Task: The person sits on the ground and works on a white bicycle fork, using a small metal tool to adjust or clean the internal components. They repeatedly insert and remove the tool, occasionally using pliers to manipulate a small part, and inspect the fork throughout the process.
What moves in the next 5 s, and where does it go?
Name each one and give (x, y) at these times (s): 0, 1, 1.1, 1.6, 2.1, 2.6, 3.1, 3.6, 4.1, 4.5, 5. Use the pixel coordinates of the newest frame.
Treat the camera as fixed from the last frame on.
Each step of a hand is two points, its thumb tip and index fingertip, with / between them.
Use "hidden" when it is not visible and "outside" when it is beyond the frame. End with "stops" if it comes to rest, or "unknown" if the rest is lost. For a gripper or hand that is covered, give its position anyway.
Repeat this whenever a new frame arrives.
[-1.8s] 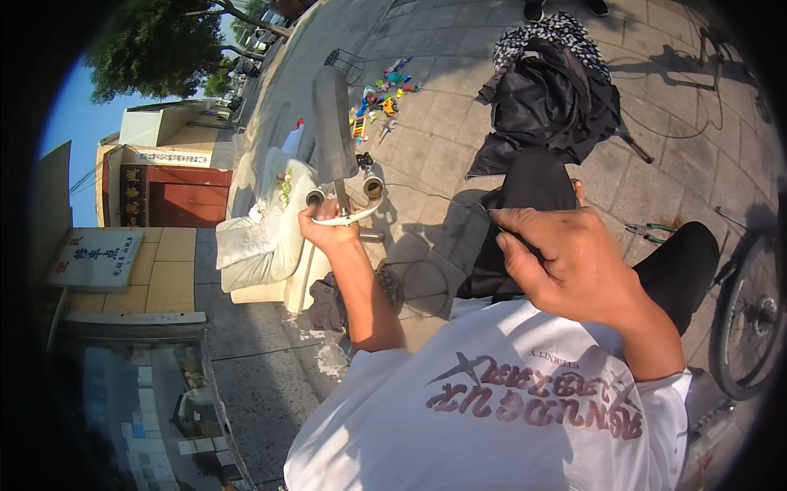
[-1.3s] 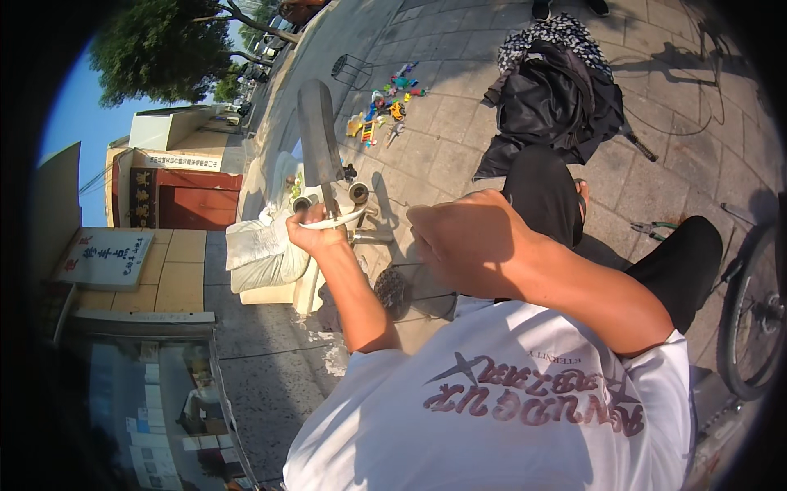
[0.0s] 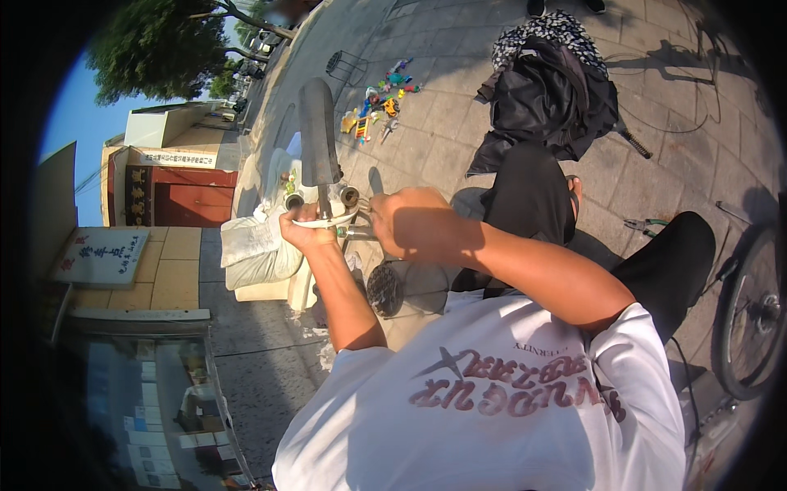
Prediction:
white bicycle fork with grey mudguard: (323, 210) (320, 210) (323, 211) (331, 213) (337, 203) (343, 160) (468, 103) (617, 165) (614, 146) (614, 144) (631, 141)
thin bent metal wire: (365, 203) (371, 205) (372, 206) (377, 205) (391, 188) (384, 163) (491, 99) (625, 166) (637, 169) (646, 173) (659, 172)
left hand: (290, 209)/(295, 220) (288, 200)/(291, 212) (291, 202)/(293, 212) (298, 202)/(301, 215) (307, 201)/(312, 214) (317, 167)/(320, 172) (441, 97)/(446, 96) (602, 142)/(606, 146) (608, 111)/(606, 119) (606, 122)/(607, 129) (631, 112)/(627, 121)
right hand: (384, 222)/(390, 221) (405, 229)/(401, 226) (401, 237)/(400, 231) (400, 239)/(400, 234) (408, 185)/(410, 197) (407, 166)/(399, 166) (507, 94)/(511, 101) (634, 180)/(635, 183) (647, 209)/(650, 220) (646, 229)/(652, 224) (652, 226)/(659, 211)

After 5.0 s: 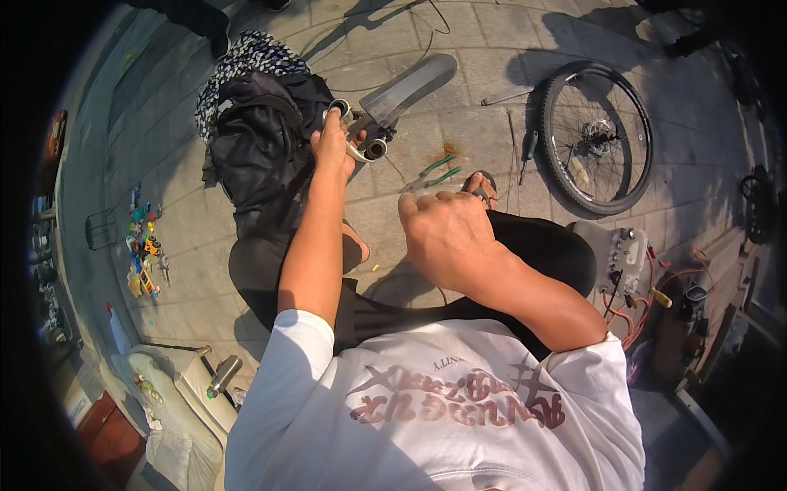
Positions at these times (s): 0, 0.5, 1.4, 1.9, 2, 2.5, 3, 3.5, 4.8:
white bicycle fork with grey mudguard: (357, 134) (362, 137) (311, 105) (137, 190) (135, 206) (183, 214) (186, 237) (188, 253) (196, 254)
thin bent metal wire: (397, 173) (382, 176) (308, 174) (168, 254) (165, 271) (180, 240) (179, 257) (181, 273) hidden
left hand: (340, 106)/(342, 116) (347, 113)/(345, 122) (302, 124)/(307, 118) (109, 232)/(121, 213) (109, 251)/(122, 228) (143, 238)/(159, 224) (153, 260)/(166, 250) (155, 271)/(171, 260) (162, 267)/(178, 259)
right hand: (424, 234)/(421, 213) (395, 224)/(400, 218) (359, 199)/(352, 172) (241, 269)/(215, 250) (235, 279)/(212, 263) (227, 257)/(226, 251) (223, 268)/(220, 260) (218, 282)/(213, 276) (219, 307)/(217, 301)

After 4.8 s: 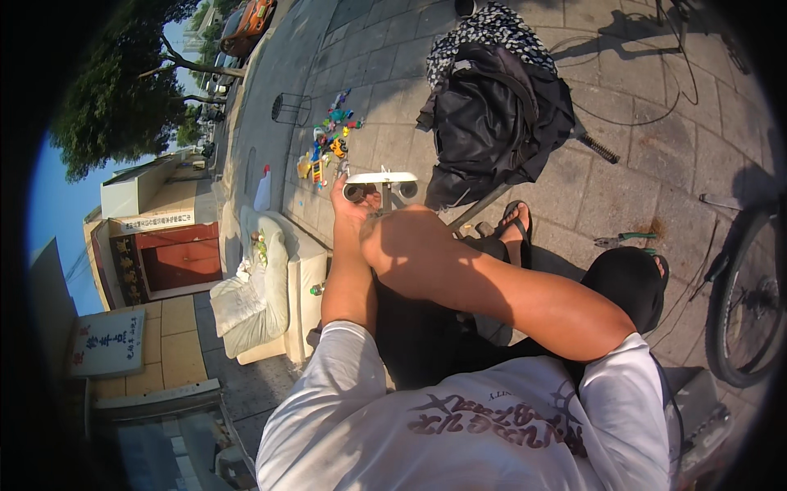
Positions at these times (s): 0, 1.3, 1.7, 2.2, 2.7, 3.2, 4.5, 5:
white bicycle fork with grey mudguard: (382, 183) (382, 181) (383, 181) (385, 179) (387, 180) (360, 169) (369, 180) (370, 180)
left hand: (342, 175)/(362, 178) (343, 175)/(363, 176) (345, 173)/(364, 177) (347, 172)/(364, 176) (345, 168)/(363, 172) (320, 183)/(342, 178) (325, 179)/(351, 176) (325, 178)/(347, 175)
right hand: (385, 254)/(386, 247) (383, 255)/(381, 247) (387, 251)/(383, 240) (391, 254)/(392, 241) (383, 222)/(387, 222) (395, 188)/(387, 209) (381, 255)/(382, 250) (373, 255)/(374, 251)

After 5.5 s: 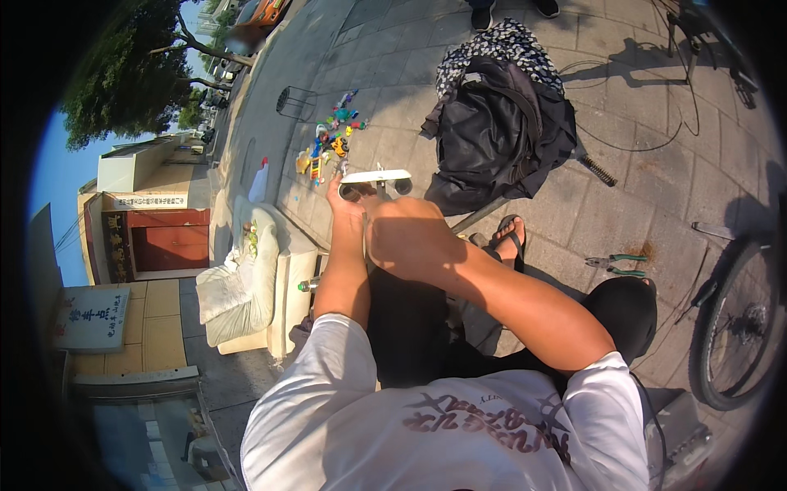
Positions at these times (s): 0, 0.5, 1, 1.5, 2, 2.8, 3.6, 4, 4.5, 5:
white bicycle fork with grey mudguard: (375, 180) (381, 180) (382, 181) (383, 184) (382, 183) (382, 183) (246, 189) (131, 206) (76, 198) (64, 181)
thin bent metal wire: hidden hidden hidden hidden hidden hidden (392, 226) (355, 244) (329, 226) (327, 224)
left hand: (337, 171)/(355, 175) (339, 174)/(354, 175) (340, 171)/(357, 174) (345, 171)/(359, 179) (346, 171)/(359, 176) (343, 168)/(355, 173) (181, 173)/(195, 173) (75, 212)/(87, 218) unknown
right hand: (381, 234)/(383, 223) (386, 253)/(385, 243) (377, 257)/(377, 245) (374, 247)/(374, 238) (379, 258)/(378, 250) (371, 222)/(373, 222) (453, 227)/(424, 223) (417, 260)/(385, 251) (455, 252)/(418, 251) (452, 253)/(419, 252)

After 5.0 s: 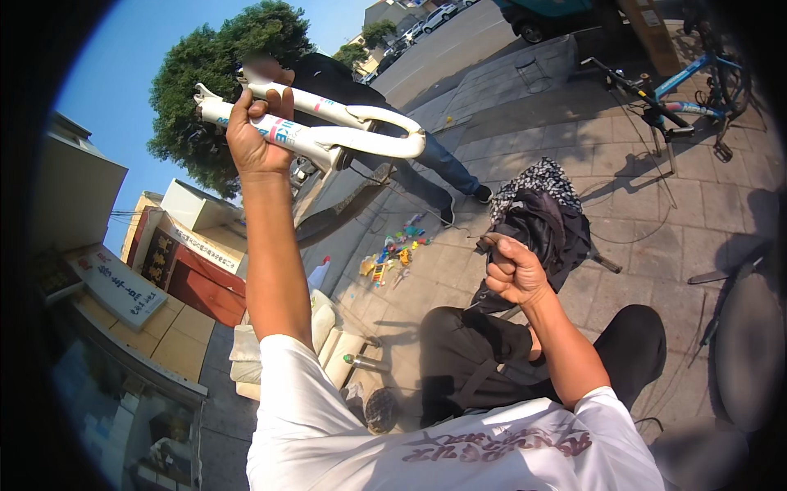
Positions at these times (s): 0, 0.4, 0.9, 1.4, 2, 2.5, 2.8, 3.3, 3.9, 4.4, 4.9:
white bicycle fork with grey mudguard: (314, 128) (297, 135) (297, 153) (345, 236) (286, 300) (282, 329) (297, 341) (385, 338) (399, 328) (390, 333) (387, 334)
thin bent metal wire: (449, 221) (444, 217) (418, 211) (448, 255) (354, 301) (332, 309) (326, 312) (399, 305) (396, 301) (371, 318) (372, 320)
left hand: (247, 90)/(248, 112) (234, 108)/(234, 127) (237, 133)/(239, 145) (299, 219)/(307, 231) (231, 305)/(243, 303) (247, 331)/(249, 324) (258, 346)/(263, 334) (344, 338)/(355, 332) (356, 324)/(366, 322) (347, 329)/(357, 326) (347, 327)/(358, 327)
right hand: (504, 243)/(489, 241) (514, 246)/(502, 243) (520, 243)/(503, 242) (528, 270)/(515, 266) (429, 313)/(419, 304) (393, 320)/(369, 303) (382, 322)/(358, 312) (437, 314)/(431, 308) (426, 322)/(414, 313) (393, 346)/(394, 348) (388, 353)/(386, 352)

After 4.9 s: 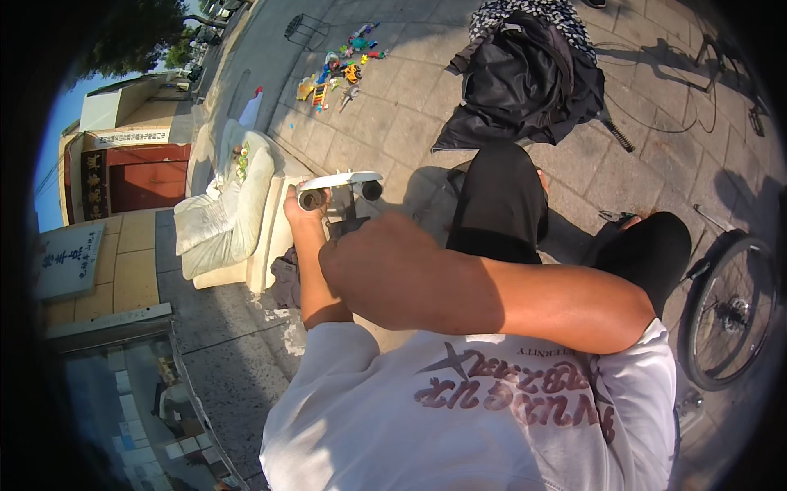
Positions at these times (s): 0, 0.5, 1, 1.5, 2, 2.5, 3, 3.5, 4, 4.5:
white bicycle fork with grey mudguard: (341, 185) (345, 188) (341, 187) (335, 187) (330, 183) (325, 178) (314, 181) (304, 182) (302, 178) (310, 177)
thin bent metal wire: (325, 226) (330, 220) (332, 227) (330, 219) (338, 220) (334, 219) hidden hidden hidden (314, 255)
left hand: (289, 187)/(302, 185) (289, 186)/(302, 183) (287, 184)/(300, 182) (285, 182)/(298, 182) (286, 181)/(293, 177) (278, 175)/(291, 174) (277, 178)/(285, 177) (267, 181)/(278, 178) (263, 182)/(274, 179) (261, 187)/(273, 183)
right hand: (363, 283)/(359, 278) (375, 267)/(374, 260) (377, 271)/(376, 263) (381, 252)/(379, 246) (387, 255)/(386, 244) (377, 257)/(379, 246) (359, 243)/(362, 240) (356, 227)/(361, 229) (349, 257)/(356, 247) (365, 308)/(356, 289)

